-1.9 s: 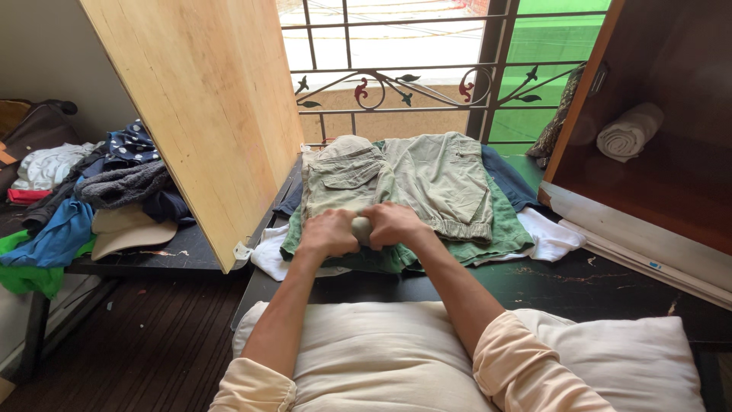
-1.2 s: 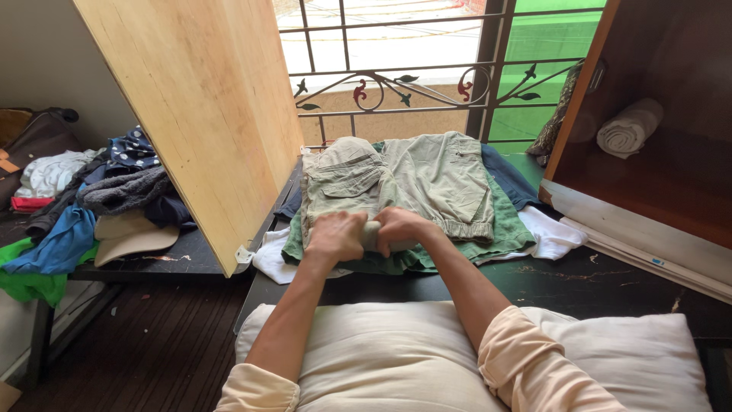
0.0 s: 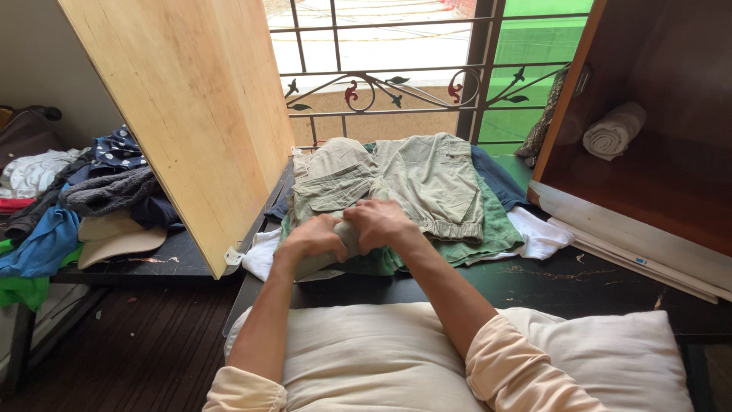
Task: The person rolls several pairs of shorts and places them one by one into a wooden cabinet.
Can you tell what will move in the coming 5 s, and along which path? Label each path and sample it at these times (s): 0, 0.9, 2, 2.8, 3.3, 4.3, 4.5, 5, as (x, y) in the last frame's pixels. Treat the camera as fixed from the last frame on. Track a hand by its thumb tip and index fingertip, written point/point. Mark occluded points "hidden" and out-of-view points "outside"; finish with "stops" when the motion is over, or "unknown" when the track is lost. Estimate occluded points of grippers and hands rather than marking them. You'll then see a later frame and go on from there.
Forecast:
olive green cargo shorts: (343, 220) (350, 222) (346, 224) (356, 223) (355, 229) (356, 233) (349, 228) (359, 229)
left hand: (340, 260)/(342, 238) (343, 264)/(348, 238) (345, 258)/(345, 229) (342, 228)/(329, 190) (338, 222)/(333, 217) (342, 262)/(335, 229) (338, 257)/(335, 231) (358, 266)/(353, 214)
right hand: (365, 252)/(350, 222) (377, 259)/(364, 240) (370, 246)/(356, 216) (384, 211)/(387, 209) (391, 234)/(381, 206) (375, 221)/(380, 207) (376, 223)/(372, 189) (373, 221)/(375, 207)

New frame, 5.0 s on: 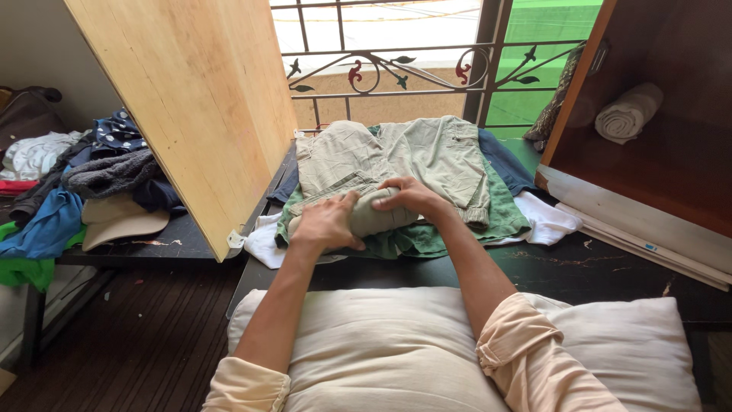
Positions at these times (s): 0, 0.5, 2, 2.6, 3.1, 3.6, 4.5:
olive green cargo shorts: (361, 214) (359, 217) (358, 224) (352, 216) (331, 193) (344, 197) (369, 197)
left hand: (360, 252)/(355, 199) (353, 245)/(351, 218) (363, 251)/(356, 205) (356, 240)/(349, 213) (344, 205)/(316, 189) (354, 179)/(355, 177) (380, 180)/(362, 160)
right hand: (376, 207)/(378, 192) (376, 234)/(370, 199) (380, 241)/(373, 226) (370, 231)/(355, 197) (363, 188)/(380, 150) (346, 158)/(347, 153) (359, 150)/(391, 122)

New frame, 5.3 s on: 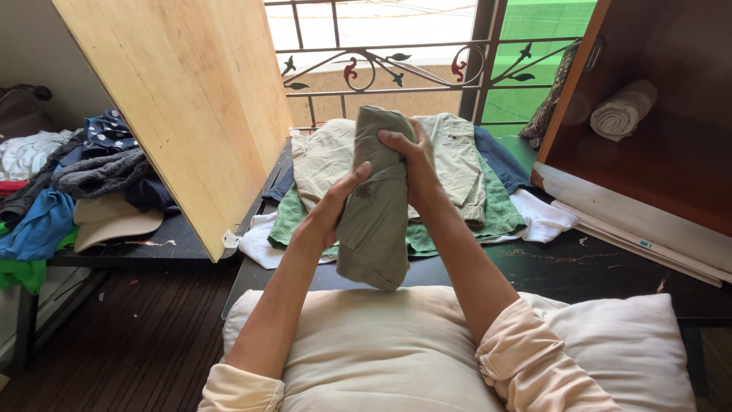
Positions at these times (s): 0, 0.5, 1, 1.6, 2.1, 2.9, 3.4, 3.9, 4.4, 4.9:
olive green cargo shorts: (376, 199) (370, 200) (388, 207) (378, 196) (391, 205) (394, 202) (385, 198) (396, 201) (388, 189) (389, 193)
left hand: (364, 167)/(381, 173) (371, 191)/(382, 179) (382, 192)/(385, 178) (375, 192)/(395, 185) (411, 222)/(369, 166) (395, 204)/(404, 194) (384, 201)/(395, 184) (402, 210)/(381, 175) (393, 202)/(367, 168) (395, 202)/(378, 171)
right hand: (388, 134)/(391, 121) (384, 123)/(387, 114) (399, 131)/(403, 128) (403, 123)/(412, 110) (388, 144)/(421, 126) (405, 134)/(409, 123) (407, 125)/(411, 109) (401, 134)/(411, 121) (399, 119)/(402, 117) (388, 132)/(395, 120)

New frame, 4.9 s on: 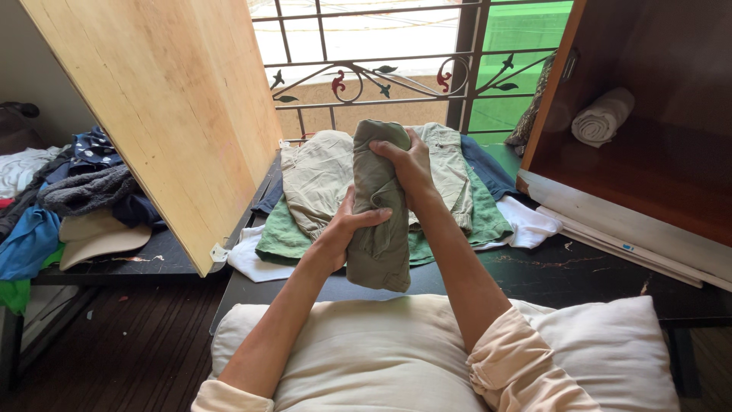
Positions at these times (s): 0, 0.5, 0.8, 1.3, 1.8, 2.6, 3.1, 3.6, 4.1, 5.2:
olive green cargo shorts: (379, 204) (380, 196) (392, 192) (462, 198) (556, 174) (636, 133) (610, 151) (614, 137) (628, 123) (635, 111)
left hand: (384, 213)/(367, 183) (382, 207)/(376, 177) (392, 198)/(387, 173) (462, 202)/(445, 180) (565, 173)/(538, 154) (676, 129)/(636, 117) (629, 135)/(609, 114) (632, 127)/(601, 119) (622, 131)/(621, 112) (586, 149)/(605, 110)
right hand: (376, 145)/(383, 133) (365, 135)/(375, 120) (372, 126)/(381, 111) (458, 121)/(460, 108) (584, 100)/(582, 97) (656, 101)/(695, 96) (628, 138)/(633, 126) (600, 169)/(624, 139) (617, 156)/(641, 133) (614, 140)/(621, 135)

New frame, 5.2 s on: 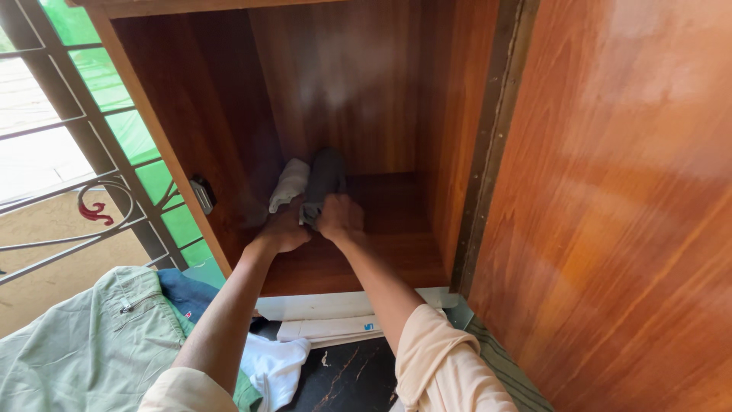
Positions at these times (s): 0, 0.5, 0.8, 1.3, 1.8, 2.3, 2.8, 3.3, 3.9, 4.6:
olive green cargo shorts: (324, 187) (324, 186) (334, 201) stops
light khaki shorts: (82, 355) (82, 355) (82, 355) (82, 355) (82, 355) (82, 355) (82, 355) (82, 355) (82, 355) (60, 382)
left hand: (305, 237)/(301, 191) (303, 256)/(299, 206) (298, 277)/(289, 235) (140, 374)/(147, 329) outside outside outside outside outside outside
right hand: (323, 218)/(327, 209) (311, 225)/(316, 218) (297, 256)/(305, 241) (167, 366)/(167, 334) outside outside outside outside outside outside

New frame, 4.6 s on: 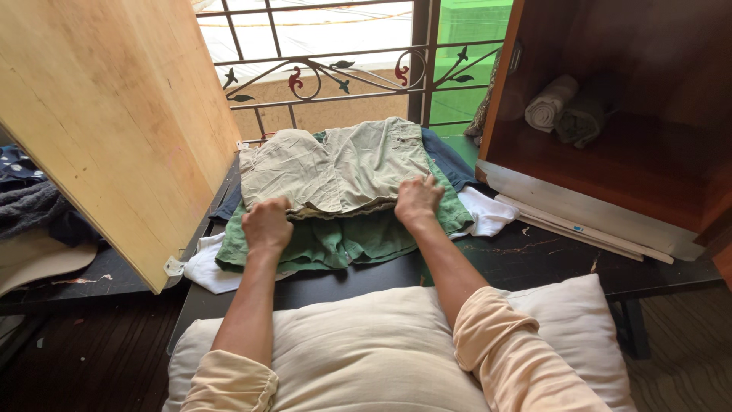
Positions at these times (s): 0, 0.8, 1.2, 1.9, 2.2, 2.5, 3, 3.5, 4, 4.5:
light khaki shorts: (336, 171) (333, 181) (334, 179) (318, 180) (320, 177) (320, 179) (314, 178) (311, 168) (322, 165) (297, 169)
left hand: (279, 216)/(290, 208) (287, 225)/(270, 215) (285, 226)/(283, 214) (365, 178)/(364, 168) (393, 176)/(399, 160) (393, 166)/(400, 150) (397, 166)/(400, 147) (376, 141)/(385, 125) (328, 126)/(321, 95) (266, 149)/(242, 124)
right hand: (406, 200)/(409, 192) (393, 177)/(407, 180) (395, 191)/(403, 171) (379, 204)/(370, 185) (364, 201)/(366, 184) (356, 204)/(364, 192) (361, 201)/(367, 195) (372, 182)/(361, 169) (340, 191)/(328, 176) (298, 212)/(281, 202)

